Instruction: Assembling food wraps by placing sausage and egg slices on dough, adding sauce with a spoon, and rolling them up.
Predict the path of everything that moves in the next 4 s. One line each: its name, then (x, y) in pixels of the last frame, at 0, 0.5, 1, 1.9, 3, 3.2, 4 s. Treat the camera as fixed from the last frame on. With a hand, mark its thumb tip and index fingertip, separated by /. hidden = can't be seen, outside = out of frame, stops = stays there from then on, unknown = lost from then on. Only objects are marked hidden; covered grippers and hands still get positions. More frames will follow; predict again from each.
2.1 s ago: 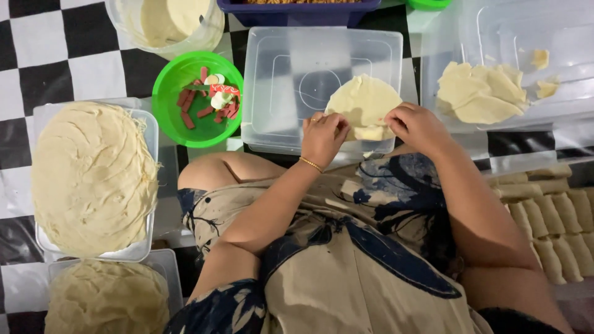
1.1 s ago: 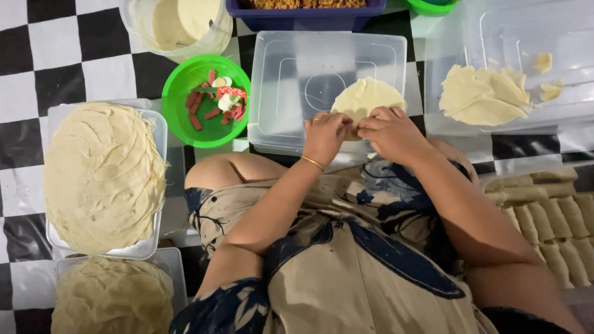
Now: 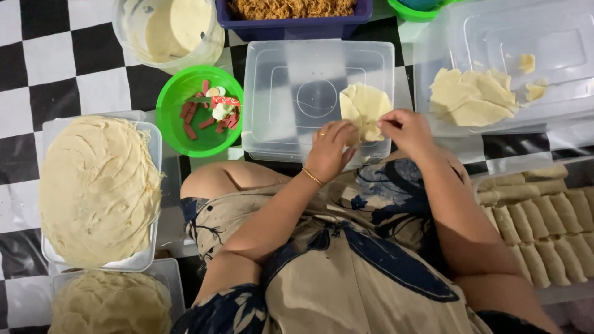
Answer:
thin dough wrapper with filling: (365, 114) (361, 113) (363, 109) (364, 111) (367, 96) (369, 92) (380, 124)
left hand: (355, 148)/(356, 127) (366, 150)/(364, 125) (370, 157)/(370, 127) (354, 121)/(349, 110) (350, 97)/(344, 92) (354, 93)/(356, 81) (331, 98)/(380, 98)
right hand: (381, 127)/(382, 122) (381, 111)/(383, 108) (378, 107)/(385, 100) (376, 118)/(375, 116) (385, 98)/(381, 89) (383, 103)/(379, 85) (433, 157)/(383, 99)

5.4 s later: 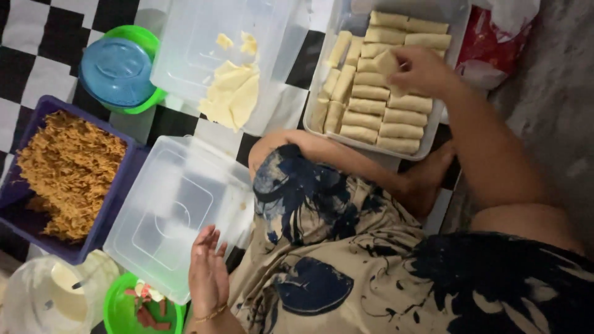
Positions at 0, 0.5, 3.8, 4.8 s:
thin dough wrapper with filling: (389, 70) (422, 43) hidden hidden
round dough wrapper with small tear: hidden hidden outside (208, 238)
left hand: (201, 245)/(209, 227) (200, 264)/(206, 253) outside (241, 255)/(245, 255)
right hand: (395, 80)/(390, 57) (434, 46)/(423, 38) (190, 261)/(174, 267) (238, 213)/(231, 204)

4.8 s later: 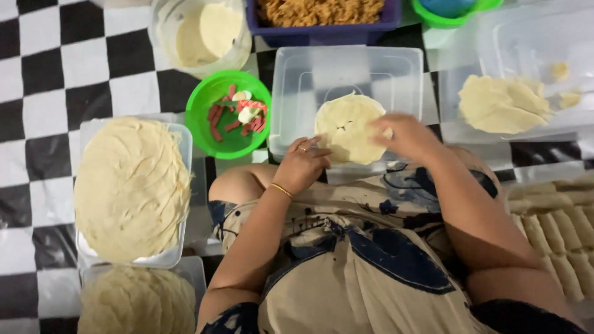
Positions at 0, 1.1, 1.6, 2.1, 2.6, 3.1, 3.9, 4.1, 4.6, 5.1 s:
round dough wrapper with small tear: (351, 128) (380, 138) (391, 95) (388, 114) stops
torn dough scrap: hidden hidden hidden hidden (537, 96) (527, 96) (528, 84) outside (503, 82) (387, 124)
left hand: (323, 163)/(326, 167) (354, 129)/(356, 124) (357, 121)/(359, 117) (368, 162)/(376, 136) (392, 148)/(399, 141) (490, 119)/(500, 100) (528, 139)/(517, 92) (523, 138)/(519, 89) (474, 91)/(482, 88) (375, 132)/(369, 116)
right hand: (374, 141)/(374, 130) (410, 126)/(402, 125) (408, 126)/(407, 121) (417, 161)/(415, 155) (580, 93)/(575, 82) (544, 84)/(543, 81) (533, 76)/(528, 77) outside (515, 93)/(525, 62) (396, 125)/(392, 114)

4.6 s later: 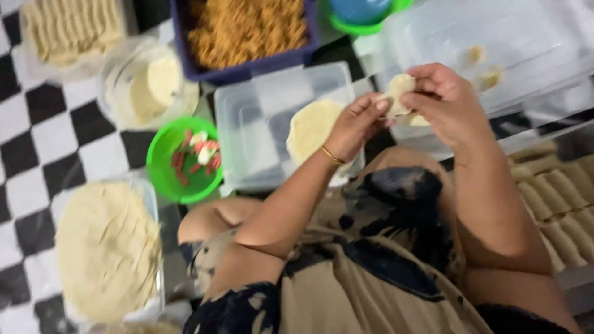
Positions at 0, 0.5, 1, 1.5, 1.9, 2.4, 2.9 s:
torn dough scrap: (398, 94) (326, 145) stops
left hand: (380, 105)/(388, 101) (319, 154)/(310, 140) (319, 154)/(317, 145) (338, 190)/(325, 155) (334, 189)/(325, 159) (337, 188)/(318, 154) (340, 188)/(317, 153)
right hand: (410, 101)/(410, 75) (334, 145)/(328, 135) (336, 151)/(333, 140) (344, 142)/(345, 140) (339, 165)/(342, 167) (352, 159)/(343, 159) (332, 152)/(331, 144)

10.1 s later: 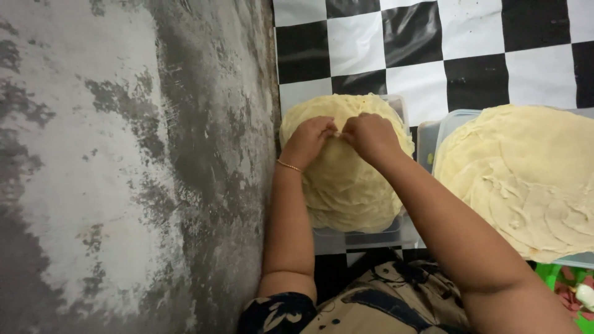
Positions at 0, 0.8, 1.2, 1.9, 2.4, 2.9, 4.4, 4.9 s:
round thin dough wrapper: (336, 153) (330, 153) (331, 166) (433, 206) outside outside hidden hidden
left hand: (333, 131)/(335, 127) (312, 133)/(314, 135) (314, 152)/(317, 155) (451, 204)/(434, 207) outside outside (342, 88)/(345, 82) (344, 103)/(343, 103)
right hand: (345, 137)/(350, 134) (347, 145)/(352, 141) (351, 158)/(354, 156) (468, 198)/(463, 191) outside outside/(589, 332) unknown

